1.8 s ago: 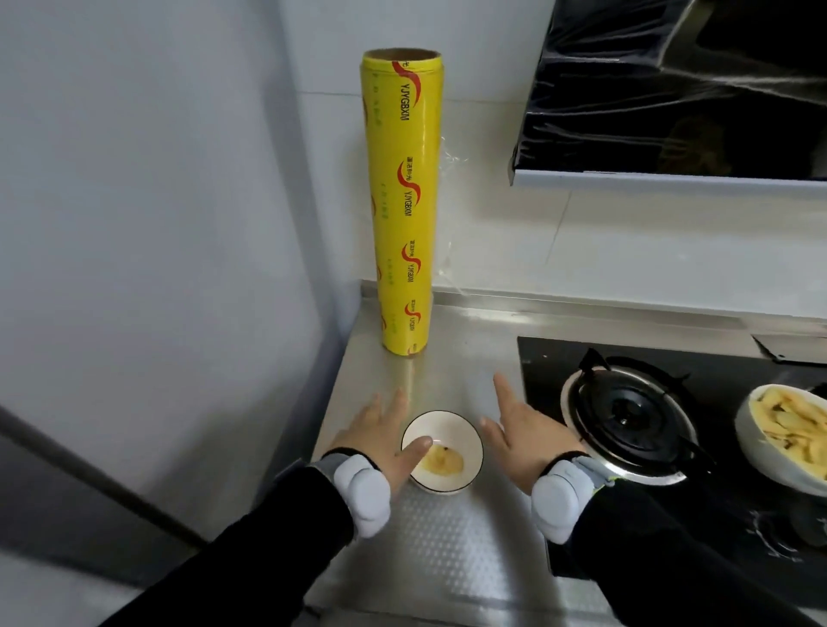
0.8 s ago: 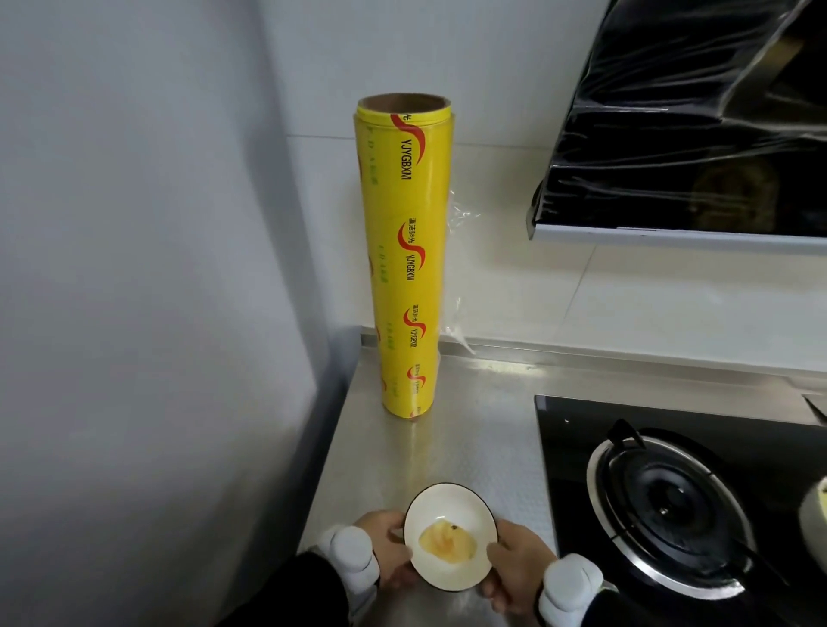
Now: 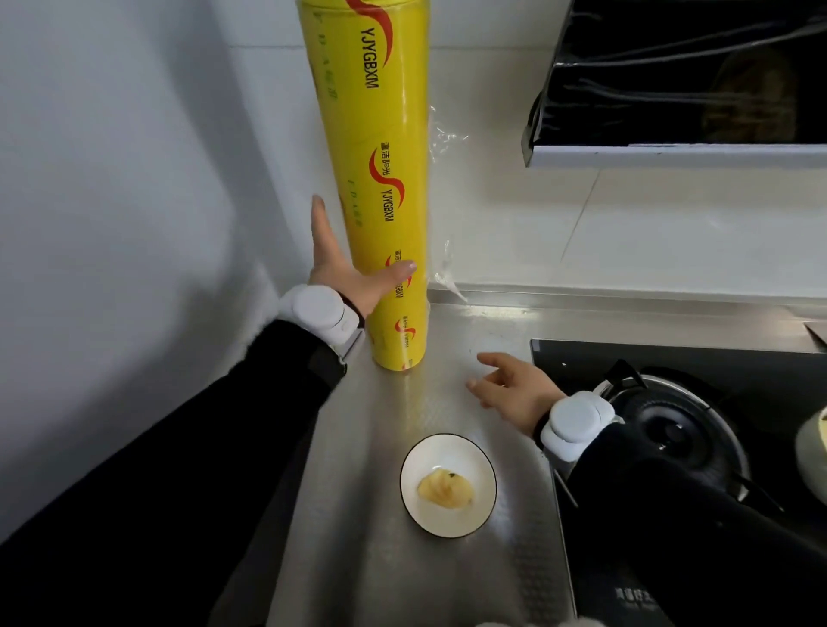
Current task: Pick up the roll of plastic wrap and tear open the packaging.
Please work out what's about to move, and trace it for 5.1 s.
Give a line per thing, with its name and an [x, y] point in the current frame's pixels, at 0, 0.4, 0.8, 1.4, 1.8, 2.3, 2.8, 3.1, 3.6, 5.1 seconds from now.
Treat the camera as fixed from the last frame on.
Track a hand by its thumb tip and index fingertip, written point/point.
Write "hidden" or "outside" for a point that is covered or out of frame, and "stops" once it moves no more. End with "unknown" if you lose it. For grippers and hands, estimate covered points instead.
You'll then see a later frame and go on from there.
yellow plastic wrap roll: [385, 187] [384, 183] [333, 196] [411, 314] [441, 338] [467, 400] [469, 487] [453, 461] [449, 413] [512, 554]
left hand: [409, 266]/[319, 196] [419, 213]/[328, 147] [387, 215]/[289, 166] [399, 285]/[373, 261] [409, 298]/[395, 278] [416, 368]/[414, 322] [368, 486]/[417, 420] [407, 461]/[391, 373] [476, 381]/[439, 299] outside/[512, 491]
right hand: [464, 380]/[474, 354] [450, 347]/[468, 308] [443, 342]/[477, 283] [515, 321]/[525, 330] [560, 299]/[569, 310] [541, 346]/[535, 366] [561, 392]/[564, 417] [584, 391]/[597, 422] [591, 469]/[614, 516] [641, 449]/[706, 381]

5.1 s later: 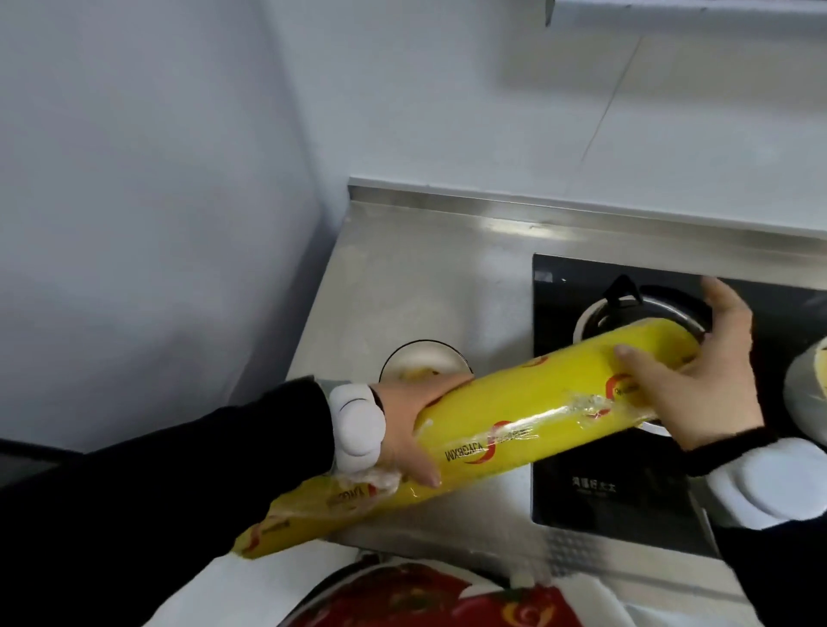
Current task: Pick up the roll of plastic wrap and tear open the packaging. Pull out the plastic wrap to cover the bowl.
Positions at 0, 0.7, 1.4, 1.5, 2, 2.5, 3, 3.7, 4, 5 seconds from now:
yellow plastic wrap roll: [476, 429] [487, 414] [484, 496] [481, 493] [454, 477] [434, 452] [434, 439] [422, 427] [417, 418] [430, 393]
left hand: [444, 486]/[483, 374] [432, 470]/[482, 357] [411, 519]/[465, 439] [413, 514]/[467, 439] [396, 456]/[374, 446] [382, 405]/[397, 397] [396, 443]/[390, 395] [348, 304]/[372, 310] [385, 275]/[388, 268] [422, 310]/[445, 305]
right hand: [617, 344]/[700, 281] [605, 396]/[625, 339] [495, 510]/[496, 492] [492, 499]/[498, 489] [481, 468]/[489, 459] [453, 431]/[457, 440] [457, 396]/[461, 403] [454, 389]/[457, 391] [433, 382]/[443, 391] [430, 357]/[431, 367]

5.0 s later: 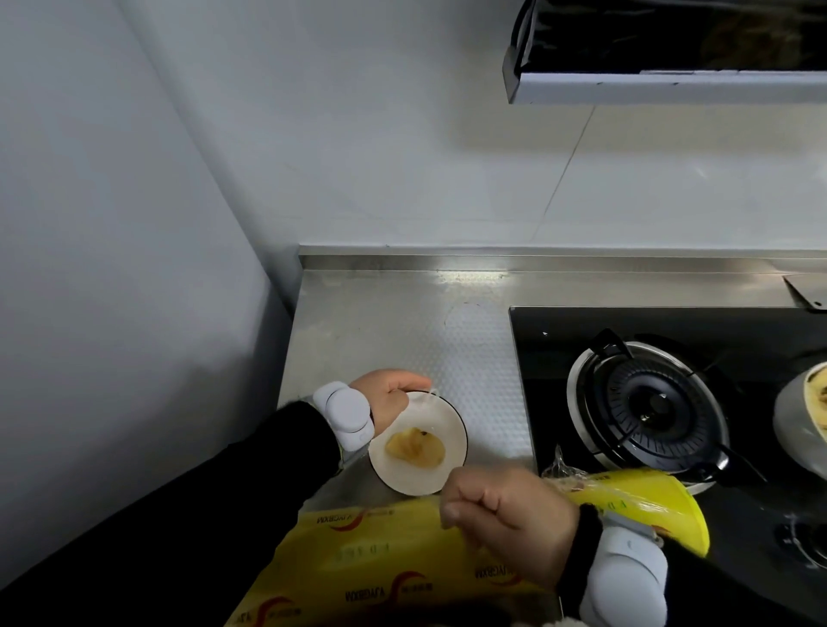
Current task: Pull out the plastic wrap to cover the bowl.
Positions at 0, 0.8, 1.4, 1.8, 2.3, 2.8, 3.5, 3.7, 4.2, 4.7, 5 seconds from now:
yellow plastic wrap roll: [446, 553] [448, 567] [460, 544] [470, 560] [481, 570] [472, 563] [467, 595] [466, 596] [479, 595] [468, 571] [458, 569]
left hand: [405, 397]/[428, 386] [402, 410]/[431, 399] [414, 398]/[420, 414] [422, 520]/[419, 517] [427, 527]/[422, 523] [411, 510]/[403, 514] [434, 562]/[437, 557] [434, 546]/[435, 552] [419, 532]/[425, 553] [352, 519]/[357, 512] [353, 502]/[347, 507]
right hand: [437, 503]/[440, 513] [437, 484]/[437, 489] [434, 460]/[443, 474] [486, 465]/[468, 449] [601, 455]/[616, 476] [649, 538]/[618, 461] [570, 529]/[603, 554] [583, 524]/[604, 541] [583, 624]/[547, 576] [549, 573]/[529, 584] [546, 542]/[533, 559]

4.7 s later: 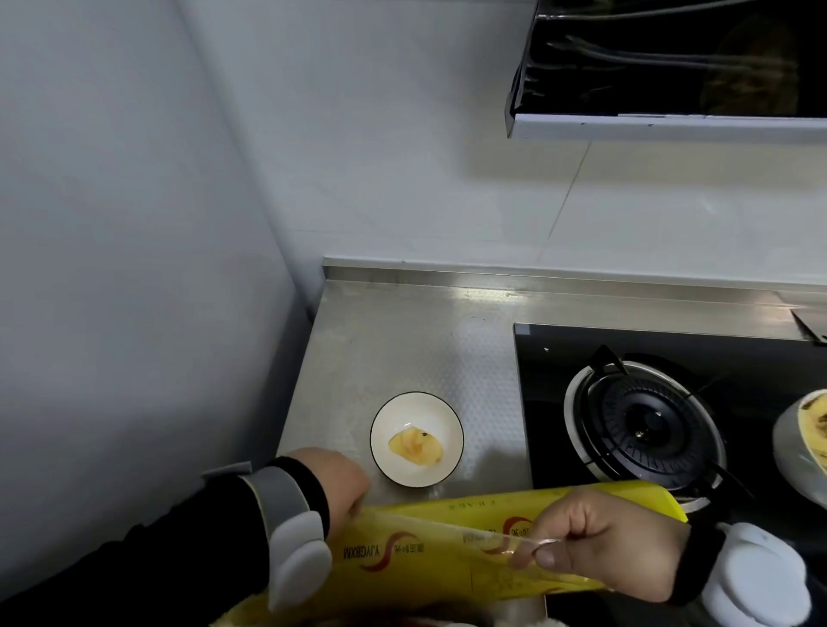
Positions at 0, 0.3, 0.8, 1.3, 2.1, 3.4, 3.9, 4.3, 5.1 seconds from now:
yellow plastic wrap roll: [452, 551] [444, 549] [445, 544] [446, 546] [446, 534] [445, 524] [446, 517] [449, 524] [448, 511]
left hand: [352, 499]/[357, 496] [353, 483]/[347, 487] [362, 460]/[353, 470] [359, 479]/[351, 482] [339, 440]/[337, 457] [296, 475]/[300, 463] [303, 434]/[303, 445] [302, 451]/[289, 461] [311, 421]/[306, 442]
right hand: [524, 550]/[505, 558] [526, 529]/[513, 542] [521, 518]/[507, 533] [525, 531]/[510, 544] [521, 519]/[509, 532] [523, 518]/[510, 530] [524, 504]/[512, 518] [527, 503]/[513, 517] [519, 474]/[508, 489]

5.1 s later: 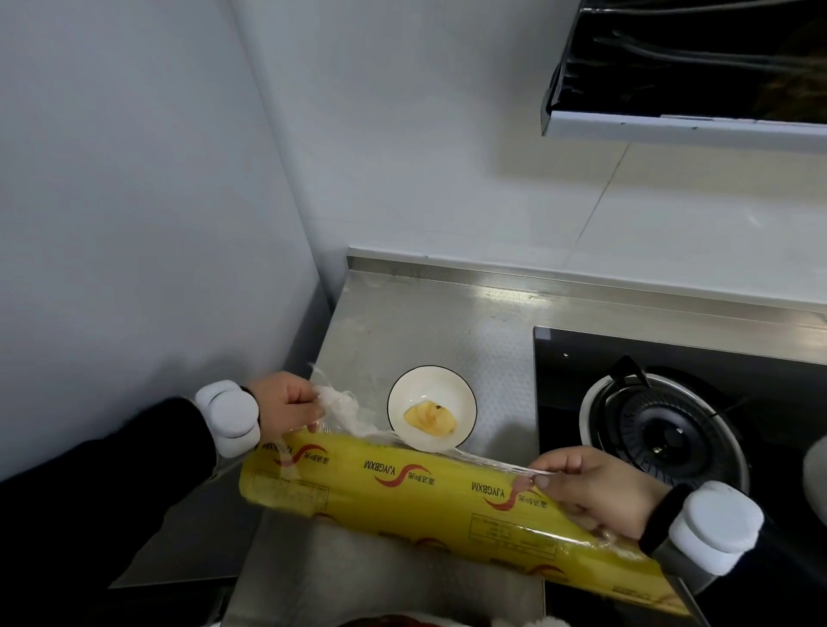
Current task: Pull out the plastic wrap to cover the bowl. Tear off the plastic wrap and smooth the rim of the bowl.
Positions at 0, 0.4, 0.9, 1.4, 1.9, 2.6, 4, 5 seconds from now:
yellow plastic wrap roll: [452, 507] [448, 524] [462, 492] [466, 492] [473, 470] [454, 465] [435, 458] [435, 458]
left hand: [324, 406]/[318, 426] [325, 438]/[311, 450] [327, 396]/[310, 409] [277, 390]/[292, 416] [316, 314]/[307, 340] [427, 328]/[417, 321] [419, 322]/[419, 320] [437, 342]/[418, 338]
right hand: [528, 478]/[515, 491] [530, 486]/[522, 499] [535, 468]/[522, 486] [557, 467]/[530, 481] [572, 353]/[543, 369] [532, 304]/[519, 322] [489, 307]/[498, 322] [476, 347]/[490, 348]

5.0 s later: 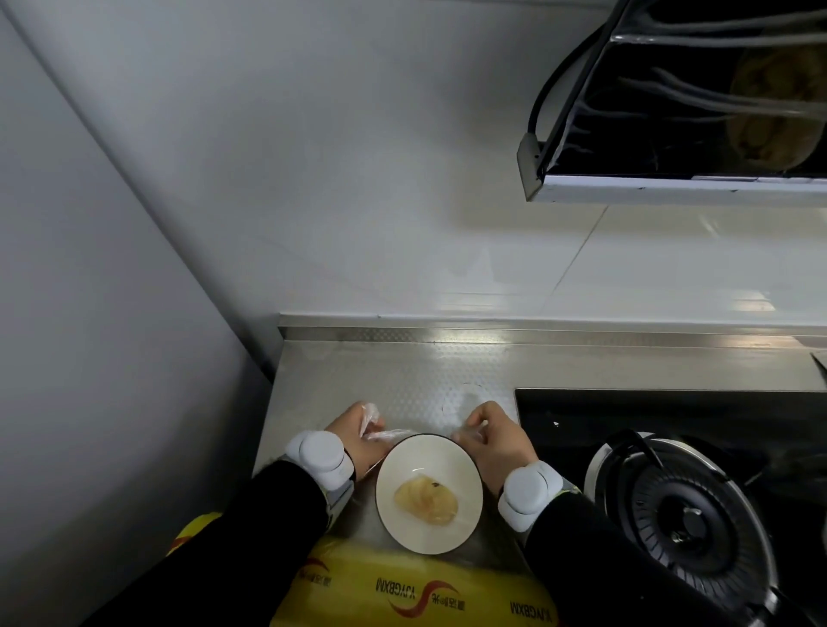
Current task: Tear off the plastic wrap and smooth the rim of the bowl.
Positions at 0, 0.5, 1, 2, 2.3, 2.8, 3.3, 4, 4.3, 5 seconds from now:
small white bowl with dark rim: [429, 494] [429, 494] [429, 491] [412, 516] [408, 534] [408, 542] [404, 550] stops
left hand: [404, 434]/[380, 433] [349, 436]/[368, 406] [401, 445]/[404, 423] [375, 463]/[390, 462] [372, 473]/[389, 476] [360, 474]/[364, 479] [362, 482]/[354, 510] [362, 484]/[354, 503] [363, 485]/[352, 498] [360, 486]/[358, 512]
right hand: [452, 432]/[468, 430] [462, 445]/[468, 440] [476, 473]/[474, 474] [460, 489]/[442, 494] [458, 502]/[437, 504] outside/[434, 498] outside/[423, 519] [474, 591]/[427, 510] [488, 570]/[428, 531] [462, 579]/[436, 534]

